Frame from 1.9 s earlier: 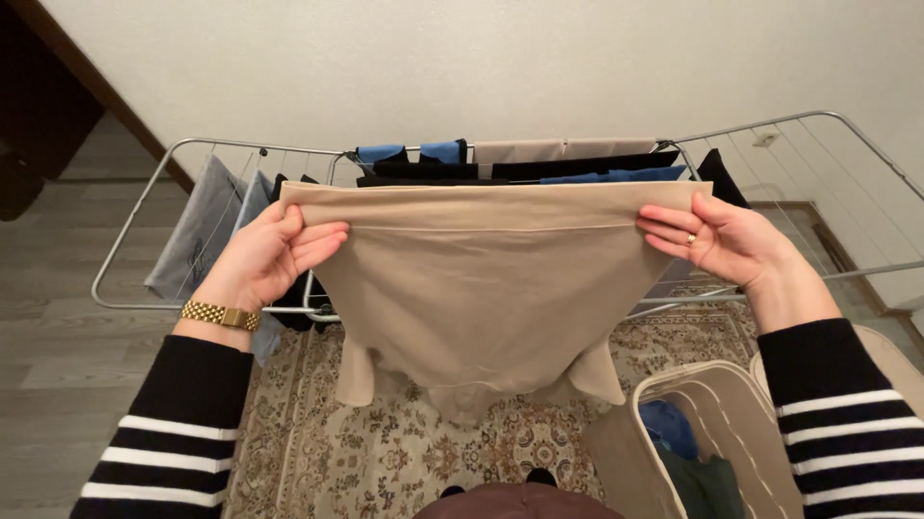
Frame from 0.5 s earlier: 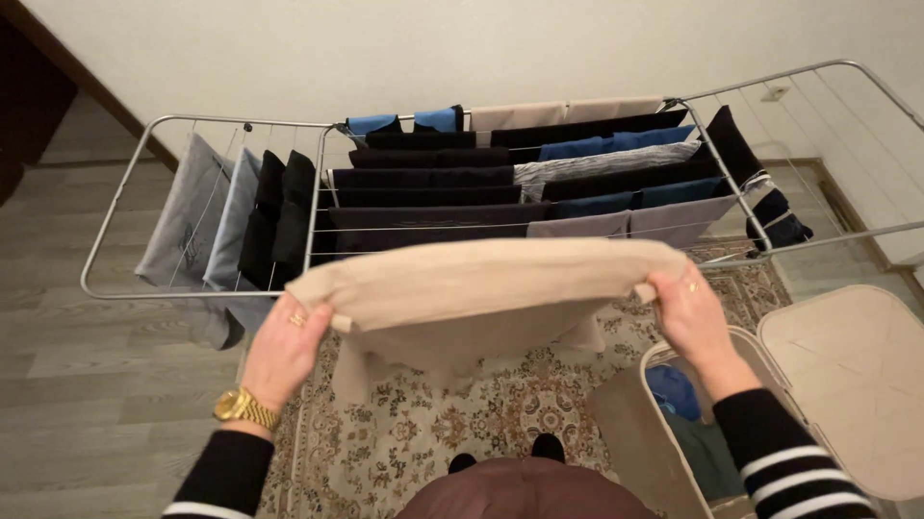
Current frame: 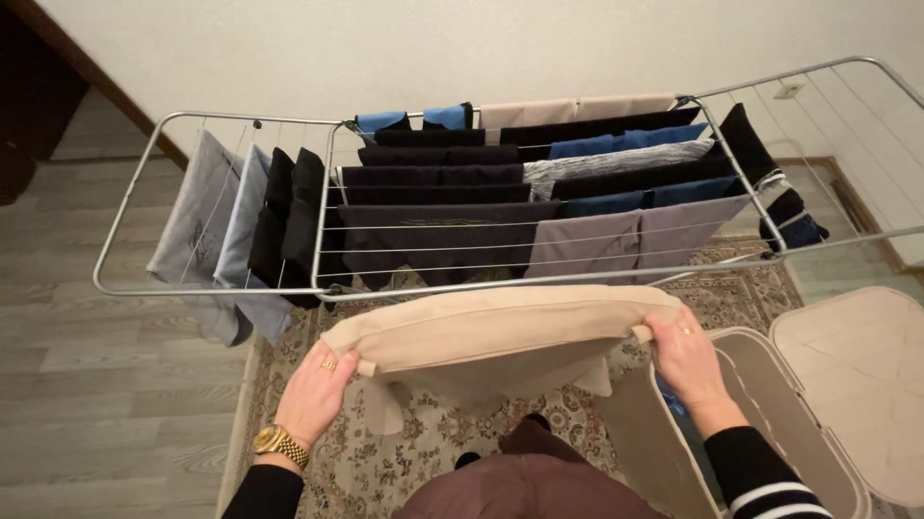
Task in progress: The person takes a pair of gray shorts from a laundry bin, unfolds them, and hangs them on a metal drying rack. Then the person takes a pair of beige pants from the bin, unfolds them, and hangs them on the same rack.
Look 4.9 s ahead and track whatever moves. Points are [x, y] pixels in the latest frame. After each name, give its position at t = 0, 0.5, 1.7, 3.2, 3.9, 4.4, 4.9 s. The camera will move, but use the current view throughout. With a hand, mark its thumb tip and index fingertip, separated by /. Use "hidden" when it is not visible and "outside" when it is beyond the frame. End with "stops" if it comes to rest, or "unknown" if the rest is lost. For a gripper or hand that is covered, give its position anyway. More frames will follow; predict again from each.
beige long-sleeved garment: [498, 340] [503, 259] [498, 269] [499, 273] [491, 272] [492, 277] [500, 258]
left hand: [351, 366]/[356, 354] [360, 259]/[369, 252] [401, 267]/[395, 257] [392, 267]/[399, 255] [374, 297]/[362, 298] [373, 302]/[367, 305] [366, 266]/[367, 274]
right hand: [650, 329]/[646, 315] [644, 233]/[643, 224] [574, 247]/[581, 236] [586, 249]/[593, 248] [608, 277]/[619, 270] [611, 282]/[620, 279] [623, 240]/[624, 241]

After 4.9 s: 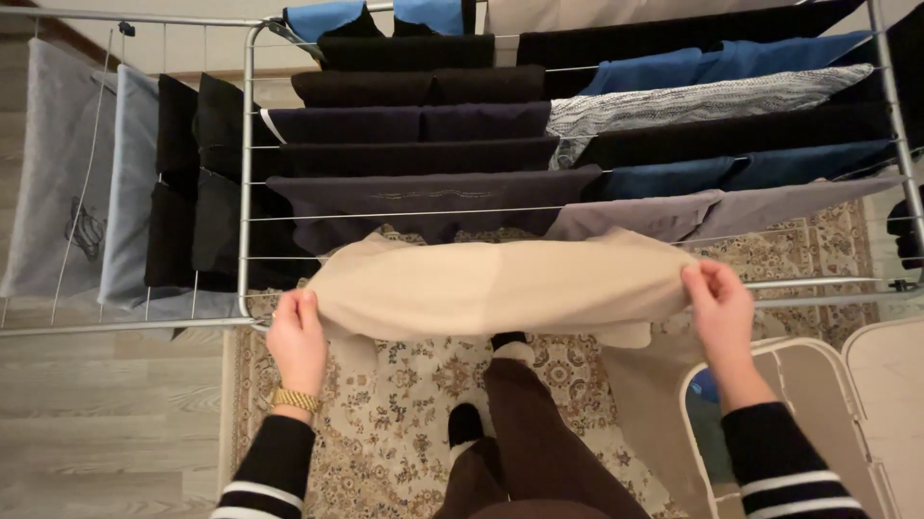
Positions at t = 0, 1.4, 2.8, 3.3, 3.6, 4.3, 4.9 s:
left hand: [307, 294]/[312, 299] [320, 307]/[314, 301] [304, 279]/[306, 277] [313, 256]/[300, 250] [325, 284]/[294, 279] [351, 304]/[332, 306] [310, 280]/[295, 271]
right hand: [687, 270]/[687, 268] [668, 294]/[677, 286] [705, 233]/[704, 225] [662, 227]/[669, 217] [669, 262]/[681, 253] [677, 275]/[681, 273] [681, 238]/[679, 241]

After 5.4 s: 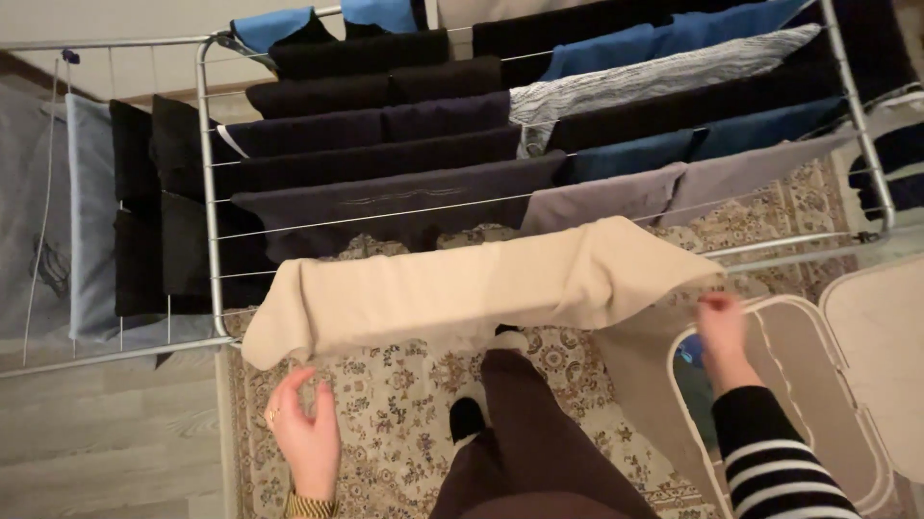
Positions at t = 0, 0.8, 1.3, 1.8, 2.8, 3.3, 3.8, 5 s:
beige long-sleeved garment: [469, 291] [469, 291] [467, 300] [482, 309] [502, 287] [487, 290] [483, 289] [519, 277]
left hand: [322, 385]/[318, 371] [322, 476]/[313, 453] [326, 507]/[319, 478] [351, 485]/[342, 460] [432, 449]/[415, 425] [455, 429]/[436, 407] [475, 425]/[449, 403] [469, 435]/[448, 412]
right hand: [706, 305]/[708, 296] [672, 305]/[667, 297] [627, 425]/[632, 423] [800, 359]/[774, 347] [719, 248]/[731, 215] [711, 242]/[721, 238] [729, 230]/[743, 209] [743, 223]/[713, 230]

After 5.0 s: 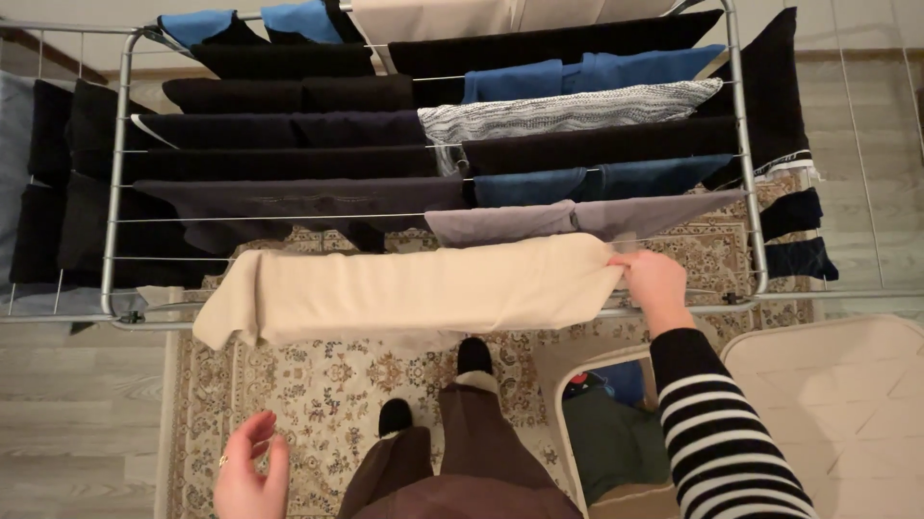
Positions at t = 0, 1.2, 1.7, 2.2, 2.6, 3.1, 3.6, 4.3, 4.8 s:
beige long-sleeved garment: [419, 291] [448, 291] [451, 292] [466, 296] [485, 290] [391, 291] [417, 293] [431, 292] [435, 294]
left hand: [280, 439]/[271, 415] [231, 367]/[217, 350] [265, 355]/[263, 336] [190, 358]/[198, 355] [170, 376]/[161, 348] [58, 307]/[64, 304] [178, 307]/[156, 269] [225, 286]/[215, 275] [215, 271]/[214, 279]
right hand: [631, 268]/[606, 270] [608, 335]/[623, 317] [589, 315]/[601, 318] [644, 299]/[646, 304] [675, 283]/[668, 289] [661, 316]/[661, 319] [631, 354]/[626, 358] [615, 374]/[614, 376] [613, 386]/[616, 388]

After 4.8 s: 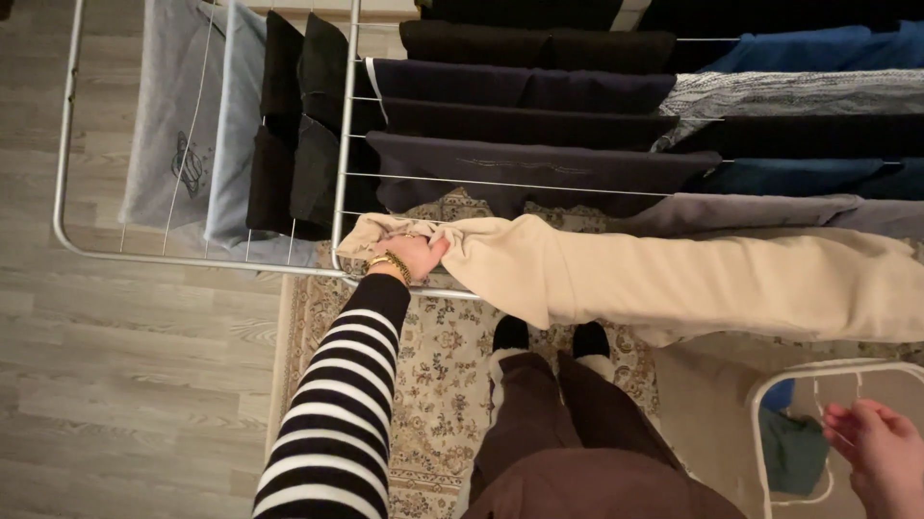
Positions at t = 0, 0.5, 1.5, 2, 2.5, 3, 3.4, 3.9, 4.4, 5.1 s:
beige long-sleeved garment: [657, 281] [660, 280] [686, 284] [676, 286] [668, 279] [671, 285] [654, 278] [659, 286] stops
left hand: [449, 237]/[424, 243] [428, 228]/[412, 236] [514, 320]/[584, 310] [603, 325]/[651, 331] [583, 316]/[633, 318] [564, 299]/[589, 262] [565, 244]/[552, 255] [571, 239]/[547, 264] [568, 246]/[536, 268] [558, 262]/[532, 270]
right hand: [857, 401]/[859, 404] [863, 419]/[863, 420] [843, 370]/[847, 339] [857, 351]/[829, 316] [838, 327]/[821, 302] [834, 334]/[812, 296] [810, 281]/[790, 290] [784, 257]/[795, 287] [767, 273]/[777, 290] [759, 287]/[767, 293]

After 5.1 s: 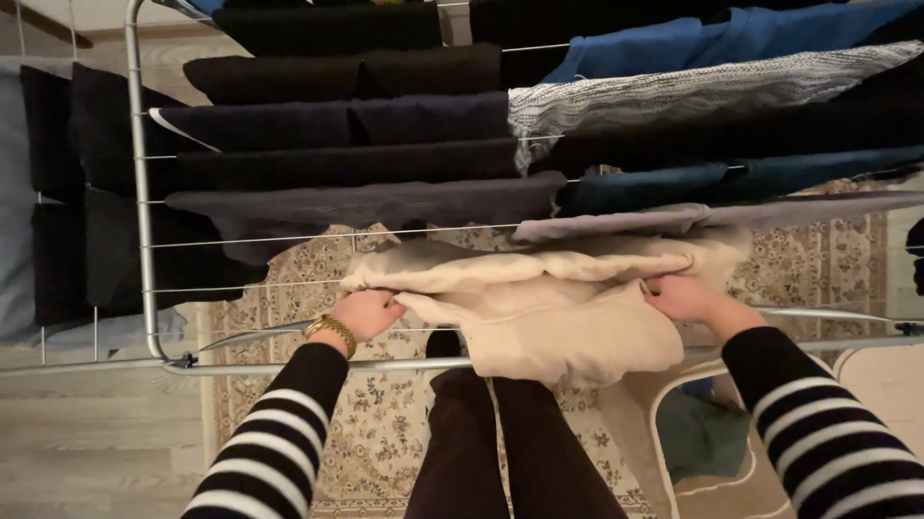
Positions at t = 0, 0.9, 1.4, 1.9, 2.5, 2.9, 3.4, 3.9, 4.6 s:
beige long-sleeved garment: [549, 306] [553, 314] [560, 316] [556, 317] [554, 315] [555, 323] [549, 317] [542, 315] [548, 319]
left hand: [410, 306]/[393, 312] [453, 356]/[461, 319] [455, 372]/[492, 336] [463, 357]/[506, 332] [482, 361]/[506, 329] [482, 353]/[500, 327] [452, 311]/[467, 293] [435, 286]/[445, 278] [446, 333]/[462, 297]
right hand: [630, 300]/[645, 301] [680, 343]/[652, 310] [674, 367]/[653, 331] [665, 346]/[648, 311] [659, 347]/[642, 312] [650, 354]/[624, 326] [649, 323]/[613, 295] [625, 285]/[605, 279] [638, 318]/[623, 287]

